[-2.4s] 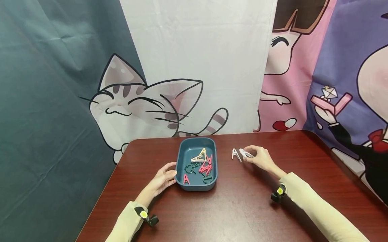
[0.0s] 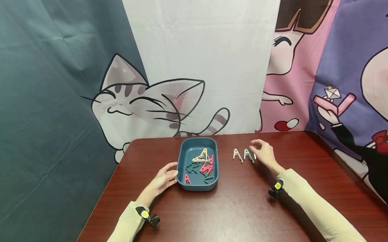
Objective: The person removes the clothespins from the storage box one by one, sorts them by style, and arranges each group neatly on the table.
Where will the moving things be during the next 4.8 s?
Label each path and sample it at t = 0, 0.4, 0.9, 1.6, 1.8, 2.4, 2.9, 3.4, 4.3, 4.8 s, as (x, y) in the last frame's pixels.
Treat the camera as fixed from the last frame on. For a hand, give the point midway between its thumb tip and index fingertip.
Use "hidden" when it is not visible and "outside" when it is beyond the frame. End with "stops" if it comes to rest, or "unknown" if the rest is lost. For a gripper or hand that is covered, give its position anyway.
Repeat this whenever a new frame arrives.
right hand: (252, 145) (246, 143) (228, 148) (207, 155) (203, 155) (198, 159) (197, 160) stops

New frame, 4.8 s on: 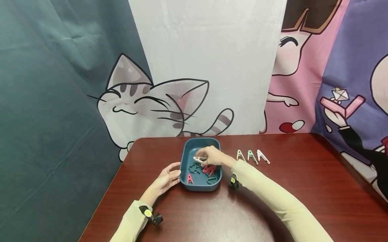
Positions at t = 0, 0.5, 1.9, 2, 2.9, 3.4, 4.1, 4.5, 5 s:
cream clothespin: (199, 159) (201, 159) (211, 153) (213, 153) (228, 155) (235, 157) (245, 156) (251, 156) (259, 154)
right hand: (198, 162) (199, 161) (210, 155) (212, 155) (226, 156) (233, 160) (244, 158) (250, 158) (258, 156)

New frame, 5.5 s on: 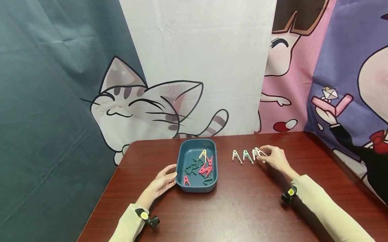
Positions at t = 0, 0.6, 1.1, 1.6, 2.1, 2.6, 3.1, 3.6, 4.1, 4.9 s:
cream clothespin: (260, 153) (266, 153) (267, 154) stops
right hand: (260, 154) (264, 153) (266, 154) (266, 152) (258, 148) (251, 148) (240, 149) (228, 147) (217, 147) (203, 149)

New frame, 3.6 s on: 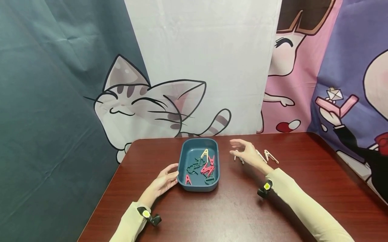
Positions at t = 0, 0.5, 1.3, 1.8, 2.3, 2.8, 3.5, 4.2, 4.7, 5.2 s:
yellow clothespin: (205, 155) (205, 155) (205, 155) (205, 155) (204, 155) (200, 155) (192, 157) (192, 162) (192, 160) (196, 153)
right hand: (230, 147) (220, 146) (205, 149) (204, 151) (203, 154) (199, 155) (194, 157) (193, 159) (192, 161) (196, 155)

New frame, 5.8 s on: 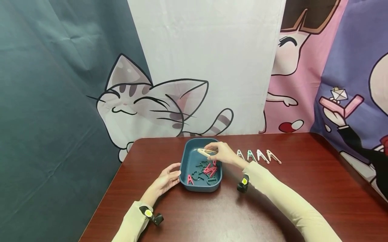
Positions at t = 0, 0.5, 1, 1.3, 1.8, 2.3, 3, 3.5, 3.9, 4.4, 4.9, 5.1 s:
yellow clothespin: (205, 152) (211, 151) (216, 150) (218, 151) (223, 151) (230, 151) (240, 155) (246, 155) (252, 154) (256, 153) (267, 150) (272, 151)
right hand: (205, 155) (211, 154) (215, 154) (218, 154) (223, 154) (230, 153) (240, 157) (246, 159) (251, 157) (257, 155) (268, 153) (272, 153)

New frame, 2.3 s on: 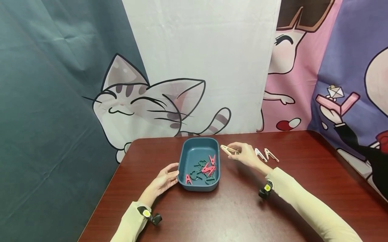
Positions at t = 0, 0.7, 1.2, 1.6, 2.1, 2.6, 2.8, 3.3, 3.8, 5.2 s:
yellow clothespin: (228, 150) (237, 154) (244, 154) (249, 153) (254, 152) (265, 149) (269, 150) (281, 152) stops
right hand: (228, 152) (238, 156) (244, 158) (249, 156) (255, 154) (265, 151) (270, 151) (281, 153) (281, 152) (241, 149)

